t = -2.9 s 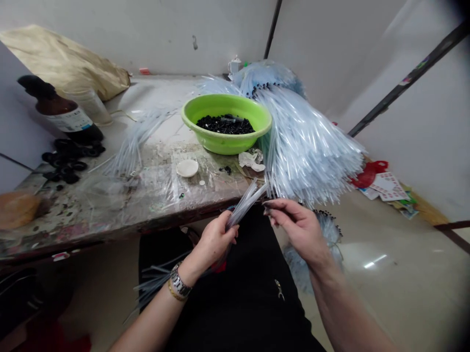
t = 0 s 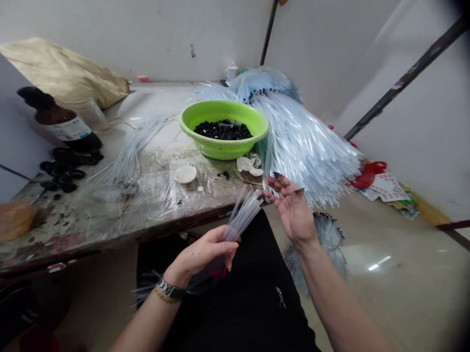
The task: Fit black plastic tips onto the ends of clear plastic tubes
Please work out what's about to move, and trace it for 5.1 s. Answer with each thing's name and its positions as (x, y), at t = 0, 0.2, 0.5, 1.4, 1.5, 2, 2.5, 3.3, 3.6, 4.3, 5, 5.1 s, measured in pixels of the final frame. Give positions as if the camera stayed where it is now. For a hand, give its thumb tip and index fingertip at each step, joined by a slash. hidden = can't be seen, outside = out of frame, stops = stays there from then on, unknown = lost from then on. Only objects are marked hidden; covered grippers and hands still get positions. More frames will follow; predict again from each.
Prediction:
bundle of clear plastic tubes: (234, 228) (241, 233) (230, 225) (226, 240) (226, 242) (226, 243) (227, 235) (218, 202) (202, 205) (143, 252) (157, 263) (157, 265)
left hand: (238, 246)/(237, 242) (243, 252)/(243, 248) (238, 238)/(238, 241) (237, 232)/(241, 245) (237, 232)/(242, 244) (237, 237)/(240, 249) (238, 240)/(242, 246) (235, 223)/(236, 210) (229, 226)/(225, 198) (152, 271)/(153, 253) (165, 281)/(162, 282) (167, 279)/(162, 286)
right hand: (299, 187)/(275, 175) (273, 189)/(251, 175) (275, 179)/(251, 175) (233, 215)/(229, 214) (234, 215)/(230, 214) (233, 217)/(231, 216) (230, 216)/(231, 214) (212, 159)/(215, 156) (162, 179)/(147, 169) (138, 227)/(143, 219) (170, 251)/(168, 241) (171, 250)/(168, 242)

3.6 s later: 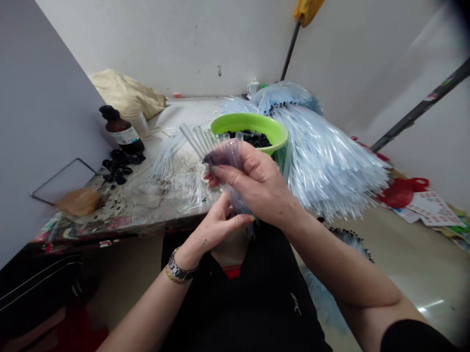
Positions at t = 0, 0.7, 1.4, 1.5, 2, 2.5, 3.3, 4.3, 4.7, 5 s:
bundle of clear plastic tubes: (235, 194) (188, 226) (189, 243) (189, 245) (189, 249) (212, 249) (216, 234) stops
left hand: (253, 217)/(249, 194) (190, 245)/(189, 233) (195, 260)/(191, 263) (196, 259)/(190, 265) (198, 261)/(190, 269) (224, 258)/(219, 270) (227, 239)/(222, 249) (227, 239)/(228, 242) stops
right hand: (216, 168)/(209, 160) (192, 203)/(193, 199) (202, 233)/(199, 226) (202, 233)/(198, 228) (200, 248)/(193, 244) (211, 234)/(204, 238) (226, 223)/(227, 225) (227, 222)/(232, 231) stops

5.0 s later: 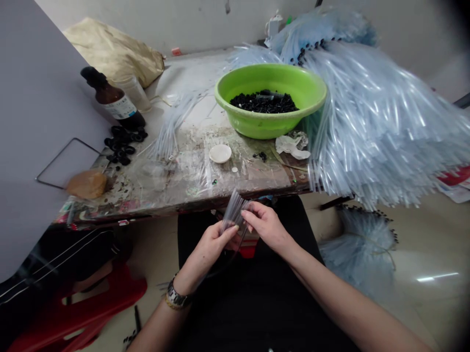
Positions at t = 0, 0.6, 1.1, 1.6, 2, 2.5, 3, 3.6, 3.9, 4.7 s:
bundle of clear plastic tubes: (229, 221) (230, 222) (233, 232) (238, 239) (236, 245) (233, 245) (231, 246) (224, 218) (214, 210) (204, 211)
left hand: (239, 228)/(241, 233) (239, 231)/(241, 234) (246, 242)/(246, 246) (247, 249)/(252, 256) (248, 234)/(252, 249) (243, 235)/(250, 251) (243, 238)/(248, 251) (238, 228)/(240, 236) (228, 218)/(229, 224) (218, 213)/(221, 218)
right hand: (242, 212)/(242, 218) (243, 210)/(242, 214) (238, 216)/(239, 217) (234, 223)/(234, 223) (234, 222)/(233, 222) (236, 221)/(233, 221) (236, 221)/(233, 220) (237, 217)/(234, 214) (260, 196)/(256, 196) (263, 158)/(262, 159)

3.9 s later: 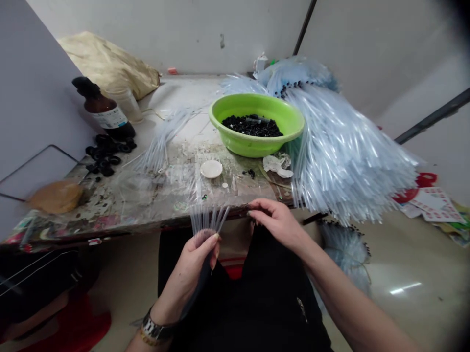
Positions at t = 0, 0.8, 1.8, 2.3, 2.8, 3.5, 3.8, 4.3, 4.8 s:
bundle of clear plastic tubes: (205, 227) (193, 228) (193, 221) (191, 221) (189, 219) stops
small black plastic tip: hidden hidden (259, 186) (256, 188) (251, 181) (213, 168) (212, 169) (211, 170) (209, 172)
left hand: (219, 236)/(220, 241) (208, 230)/(211, 235) (208, 220)/(209, 227) (206, 219)/(208, 226) (204, 217)/(205, 226) stops
right hand: (251, 213)/(247, 212) (253, 176)/(252, 176) (261, 188)/(260, 190) (260, 188)/(259, 191) (254, 183)/(254, 186) (215, 166)/(217, 170) (213, 169)/(214, 173) stops

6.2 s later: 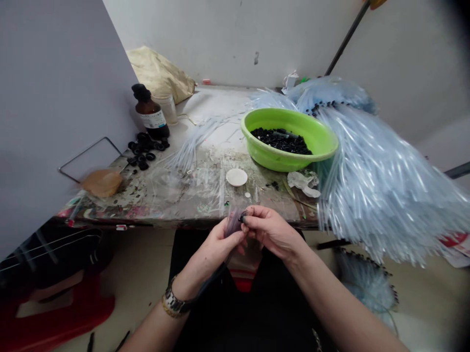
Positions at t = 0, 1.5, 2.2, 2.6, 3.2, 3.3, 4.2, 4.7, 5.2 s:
bundle of clear plastic tubes: (232, 226) (238, 232) (239, 231) (241, 232) (242, 236) (242, 236) (243, 235) (245, 239) (248, 241)
small black plastic tip: (242, 219) (268, 223) (269, 226) (270, 228) (270, 231) (270, 231) (268, 237) (268, 242) (268, 246)
left hand: (246, 232)/(246, 229) (252, 238)/(254, 239) (252, 237)/(254, 239) (257, 240)/(258, 241) (259, 243)/(261, 247) (259, 242)/(262, 248) (259, 243)/(258, 247) (264, 247)/(263, 251) (266, 251)/(264, 254)
right hand: (243, 220)/(249, 224) (275, 222)/(275, 228) (275, 225)/(275, 231) (277, 229)/(277, 235) (276, 234)/(279, 241) (276, 234)/(280, 242) (274, 237)/(275, 245) (275, 241)/(277, 248) (274, 246)/(277, 255)

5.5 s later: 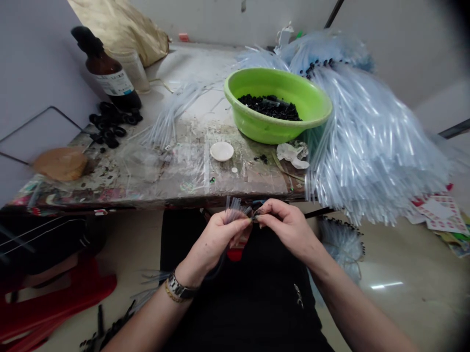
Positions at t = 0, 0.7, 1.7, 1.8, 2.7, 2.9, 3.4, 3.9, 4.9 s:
bundle of clear plastic tubes: (233, 215) (234, 217) (232, 217) (231, 215) (236, 219) (238, 220) (238, 220) (240, 220) (250, 235)
small black plastic tip: (254, 218) (256, 222) (254, 215) (253, 215) (258, 221) (262, 222) (261, 226) (260, 227) (268, 235)
left hand: (250, 221)/(249, 229) (252, 224)/(251, 233) (254, 225)/(247, 219) (252, 223)/(245, 218) (259, 227)/(251, 227) (259, 229)/(254, 230) (257, 229)/(254, 233) (258, 230)/(253, 236) (269, 247)/(265, 247)
right hand: (258, 217)/(260, 220) (261, 219)/(265, 225) (257, 213)/(260, 219) (258, 213)/(261, 219) (262, 220)/(260, 222) (267, 222)/(263, 224) (265, 226)/(265, 233) (264, 227)/(264, 233) (272, 234)/(272, 243)

